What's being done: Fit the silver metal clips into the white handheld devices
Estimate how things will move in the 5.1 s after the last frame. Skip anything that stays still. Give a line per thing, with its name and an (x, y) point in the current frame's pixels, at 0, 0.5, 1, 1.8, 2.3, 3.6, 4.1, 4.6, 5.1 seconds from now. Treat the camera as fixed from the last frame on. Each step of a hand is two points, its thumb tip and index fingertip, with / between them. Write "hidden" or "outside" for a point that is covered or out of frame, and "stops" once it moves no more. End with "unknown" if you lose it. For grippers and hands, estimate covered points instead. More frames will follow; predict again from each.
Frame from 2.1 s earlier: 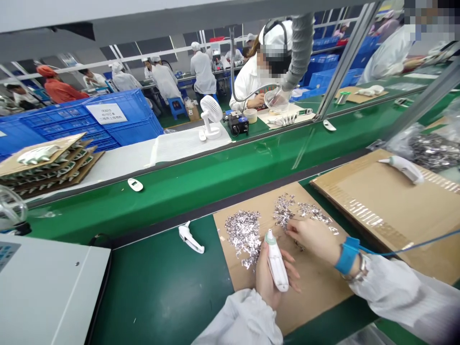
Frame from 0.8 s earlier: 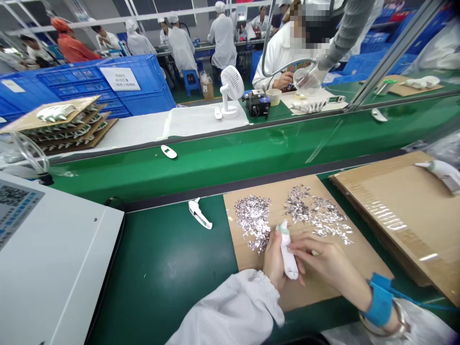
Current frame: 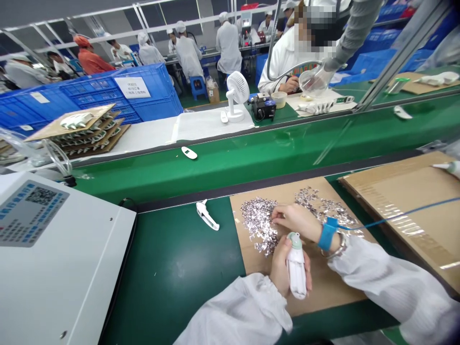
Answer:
white handheld device with pale green collar: (296, 266) (293, 258) (292, 257) (296, 261) (298, 262) (297, 262) (297, 261) stops
small screwdriver with cream handle: hidden (314, 219) (334, 269) (334, 251) (322, 257) (330, 250) (323, 251) (321, 250) (315, 253)
left hand: (287, 238)/(301, 245) (289, 235)/(296, 238) (308, 248)/(295, 237) (291, 235)/(301, 240) (291, 235)/(296, 239) (289, 233)/(294, 231) (289, 232)/(294, 234) stops
right hand: (275, 220)/(274, 222) (291, 221)/(293, 224) (298, 239)/(295, 236) (307, 249)/(307, 253) (298, 251)/(299, 258) (381, 225)/(384, 266) (356, 233)/(363, 274) (361, 232)/(365, 272) (348, 244)/(351, 279)

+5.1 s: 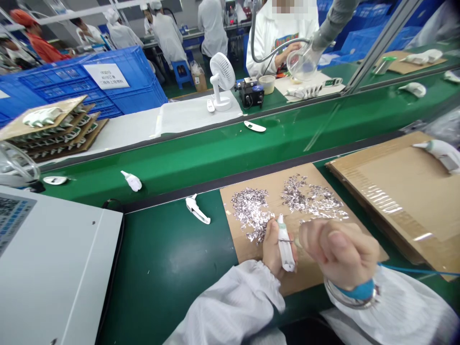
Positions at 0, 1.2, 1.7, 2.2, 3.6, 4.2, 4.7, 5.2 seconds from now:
white handheld device with pale green collar: (285, 244) hidden hidden (432, 160) stops
white handheld device with pale green collar: (132, 180) (132, 180) (148, 175) (175, 170) (282, 244) (286, 245) (269, 239) (267, 239)
small screwdriver with cream handle: (298, 242) hidden hidden hidden (314, 268) (312, 247) (307, 241) (301, 235)
left hand: (275, 220)/(282, 224) (290, 235)/(295, 232) (167, 172)/(160, 166) (178, 161)/(175, 161) (278, 219)/(278, 215) (280, 220)/(280, 217) (260, 212)/(258, 203) (257, 213)/(255, 204)

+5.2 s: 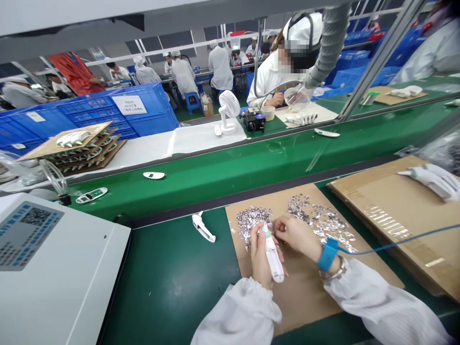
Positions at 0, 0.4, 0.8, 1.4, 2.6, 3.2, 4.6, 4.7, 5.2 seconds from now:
white handheld device with pale green collar: (273, 255) (282, 261) (284, 262) (299, 277) stops
small screwdriver with cream handle: (308, 255) (303, 250) (310, 253) (327, 262) (323, 275) (316, 275) (350, 251) (351, 250) (349, 258)
left hand: (263, 230)/(260, 222) (268, 234)/(275, 229) (270, 237)/(277, 231) (292, 247)/(295, 246) stops
right hand: (280, 230)/(278, 233) (292, 251)/(291, 255) (288, 255)/(285, 261) (357, 221)/(368, 261) (354, 262)/(360, 303) (332, 276)/(340, 310) (335, 245)/(337, 250) (334, 246)/(337, 247) (326, 250)/(325, 256)

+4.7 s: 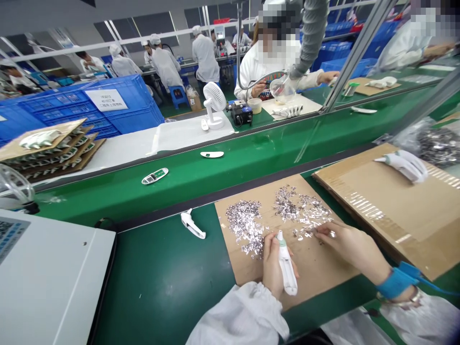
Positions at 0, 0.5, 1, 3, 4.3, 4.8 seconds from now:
white handheld device with pale green collar: (286, 265) (288, 264) (288, 265) (284, 264) (392, 168) (392, 168)
white handheld device with pale green collar: (155, 175) (155, 175) (155, 175) (155, 175) (155, 175) (214, 151)
right hand: (318, 232)/(320, 233) (310, 237)/(309, 243) (290, 254)/(291, 262) (299, 253)/(310, 266) (265, 159)/(268, 156) (238, 165)/(242, 163)

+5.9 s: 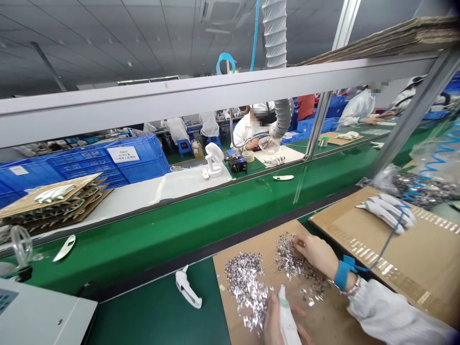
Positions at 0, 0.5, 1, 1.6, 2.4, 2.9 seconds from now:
white handheld device with pale green collar: (288, 320) (287, 330) (284, 334) outside (282, 337) (282, 338)
small screwdriver with cream handle: hidden (325, 321) hidden hidden (319, 309) hidden
left hand: (271, 291)/(294, 301) (271, 292)/(295, 297) (274, 292)/(287, 295) (281, 303)/(296, 315) (275, 296)/(302, 320) (279, 296)/(292, 308)
right hand: (299, 244)/(298, 248) (300, 321)/(302, 331) (302, 333)/(298, 342) (277, 288)/(275, 289) (296, 310)/(296, 319) (293, 327)/(293, 340)

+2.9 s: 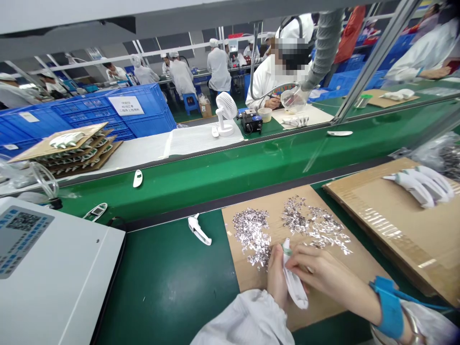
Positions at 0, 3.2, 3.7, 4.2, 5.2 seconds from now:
white handheld device with pale green collar: (294, 277) hidden hidden (412, 193) (412, 193)
white handheld device with pale green collar: (96, 212) (96, 212) (151, 206) (183, 189) (289, 245)
left hand: (280, 244)/(289, 253) (298, 253)/(304, 254) (177, 197)/(169, 190) (179, 188)/(179, 187) (258, 223)/(269, 230)

